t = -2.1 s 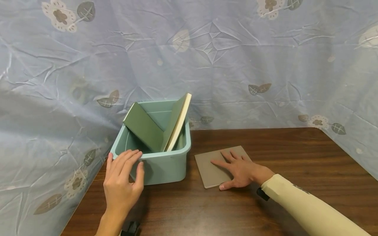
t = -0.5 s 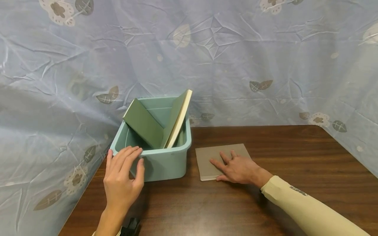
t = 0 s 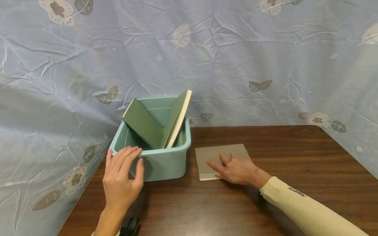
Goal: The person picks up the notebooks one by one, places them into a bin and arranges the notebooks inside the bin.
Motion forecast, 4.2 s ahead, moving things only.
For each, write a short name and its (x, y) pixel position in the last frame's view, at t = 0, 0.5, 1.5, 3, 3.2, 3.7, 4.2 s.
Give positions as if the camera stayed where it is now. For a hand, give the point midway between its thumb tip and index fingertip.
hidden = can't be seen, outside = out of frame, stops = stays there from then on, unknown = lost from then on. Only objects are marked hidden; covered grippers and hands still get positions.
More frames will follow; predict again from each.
gray-brown notebook: (224, 162) (225, 161) (228, 161) (237, 150) (238, 149) (240, 146) (239, 132)
right hand: (206, 166) (206, 164) (206, 166) (213, 160) (213, 161) (220, 151) (230, 129)

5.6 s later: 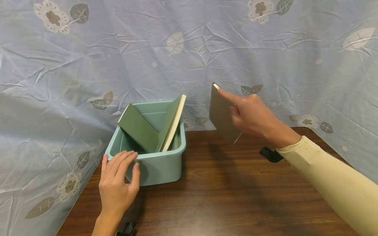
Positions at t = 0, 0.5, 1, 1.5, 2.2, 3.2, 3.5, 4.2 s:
gray-brown notebook: (225, 115) (223, 102) (210, 85) (198, 74) (185, 65) (168, 91) (167, 97) (165, 133)
right hand: (219, 99) (222, 86) (212, 72) (200, 61) (189, 53) (169, 80) (168, 86) unknown

